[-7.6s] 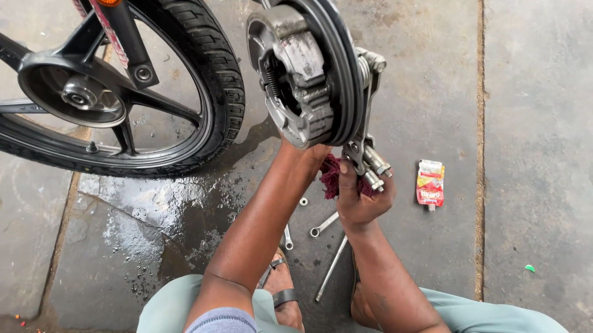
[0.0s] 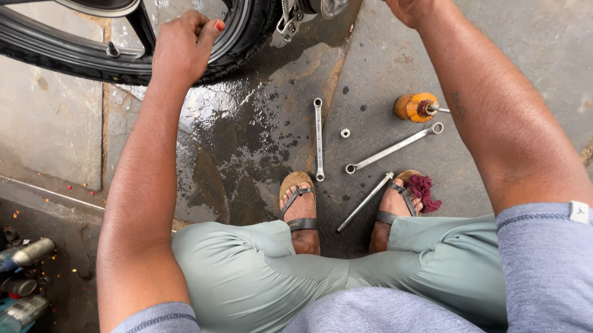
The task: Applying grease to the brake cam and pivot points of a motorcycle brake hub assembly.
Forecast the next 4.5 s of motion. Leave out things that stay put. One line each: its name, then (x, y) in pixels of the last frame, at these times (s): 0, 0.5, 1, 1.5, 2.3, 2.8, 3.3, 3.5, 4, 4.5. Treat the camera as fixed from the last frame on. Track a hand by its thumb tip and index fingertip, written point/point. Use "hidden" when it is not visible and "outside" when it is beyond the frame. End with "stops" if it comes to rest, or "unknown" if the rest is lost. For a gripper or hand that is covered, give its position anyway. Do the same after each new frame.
red and yellow grease pouch: hidden hidden (522, 133) (522, 133) (522, 133) (527, 120) (488, 3) (293, 119) (300, 131) (297, 127)
small white pouch cap: hidden hidden (509, 164) (509, 164) (509, 157) (509, 152) (427, 129) (319, 98) (339, 74) (331, 76)
left hand: (222, 23)/(205, 26) (219, 23)/(204, 27) (228, 34)/(217, 33) (252, 69)/(263, 68) (279, 89)/(286, 83) (285, 87)/(292, 80) (355, 128)/(347, 20) (310, 133)/(262, 34) (321, 111)/(318, 112) (314, 107)/(302, 106)

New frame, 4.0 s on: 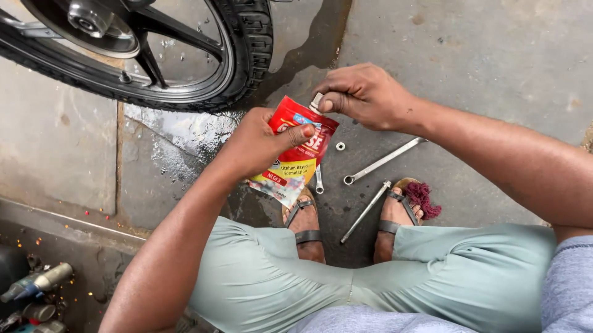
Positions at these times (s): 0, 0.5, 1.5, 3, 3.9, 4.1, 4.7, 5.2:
red and yellow grease pouch: (293, 153) (291, 148) (292, 129) (308, 126) (300, 129) (307, 126) (307, 132) (300, 128)
small white pouch cap: (318, 102) (314, 103) (319, 96) hidden hidden hidden hidden (339, 69)
left hand: (309, 133)/(308, 134) (304, 130)/(294, 130) (306, 120)/(294, 116) (307, 108)/(306, 97) (284, 97)/(289, 93) (294, 92)/(297, 89) (299, 97)/(302, 90) (294, 93)/(296, 100)
right hand: (320, 108)/(317, 94) (310, 97)/(317, 99) (326, 89)/(325, 96) (316, 91)/(308, 79) (305, 104)/(297, 93) (311, 98)/(304, 87) (311, 98)/(304, 83) (319, 96)/(303, 50)

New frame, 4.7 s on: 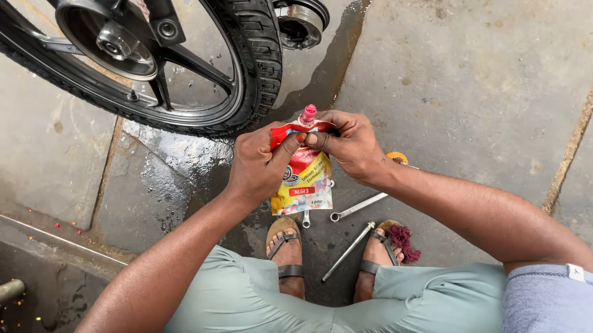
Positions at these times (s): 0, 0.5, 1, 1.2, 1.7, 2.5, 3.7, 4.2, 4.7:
red and yellow grease pouch: (302, 168) (297, 165) (289, 166) (287, 168) (285, 174) (290, 184) (347, 178) (355, 175) (355, 175)
small white pouch cap: hidden (338, 117) (336, 112) (335, 106) (315, 120) (326, 141) (376, 191) (377, 196) (377, 196)
left hand: (299, 137)/(302, 131) (295, 133)/(295, 139) (290, 134)/(286, 135) (292, 138)/(282, 142) (289, 147)/(283, 144) (297, 157)/(291, 155) (305, 184)/(314, 148) (306, 183)/(307, 152) (303, 187)/(304, 152)
right hand: (309, 138)/(303, 124) (316, 138)/(306, 97) (327, 137)/(307, 93) (331, 108)/(323, 86) (318, 130)/(306, 95) (321, 145)/(308, 111) unknown

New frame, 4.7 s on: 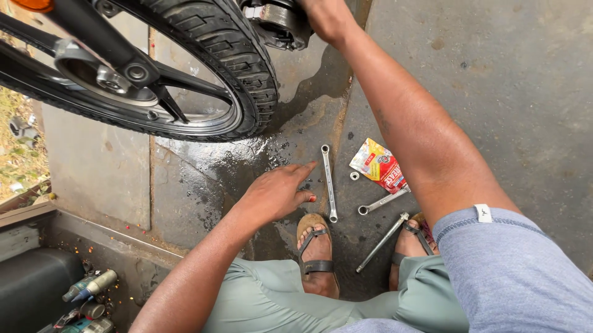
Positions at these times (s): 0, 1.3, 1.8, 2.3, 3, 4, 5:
metal drum brake hub assembly: hidden (281, 213) (256, 194) (242, 207) (249, 193) (261, 190) (265, 181)
left hand: (314, 200)/(314, 160) (314, 158)/(302, 110) (306, 143)/(286, 108) (301, 149)/(283, 112) (305, 145)/(280, 105) (305, 144)/(279, 107) (307, 144)/(272, 107)

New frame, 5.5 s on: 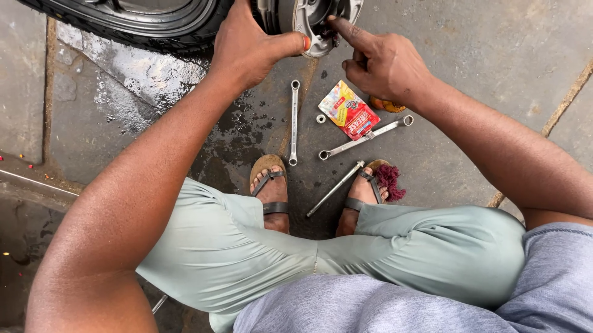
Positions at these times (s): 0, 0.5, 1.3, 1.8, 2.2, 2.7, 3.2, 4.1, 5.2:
metal drum brake hub assembly: (311, 16) (310, 17) (304, 18) (307, 21) (309, 21) (309, 22) (309, 23) (306, 19) outside
left hand: (301, 48)/(262, 1) (300, 46)/(263, 4) (297, 44)/(257, 7) (299, 45)/(267, 15) (299, 45)/(267, 17) (300, 45)/(269, 17) (300, 45)/(273, 25) (297, 44)/(262, 10) (295, 42)/outside
right hand: (352, 64)/(332, 16) (352, 57)/(336, 5) (353, 60)/(334, 22) (345, 62)/(325, 19) (343, 62)/(322, 26) (336, 76)/(321, 21) (342, 69)/(322, 38) (341, 72)/(335, 9) (330, 79)/(325, 12)

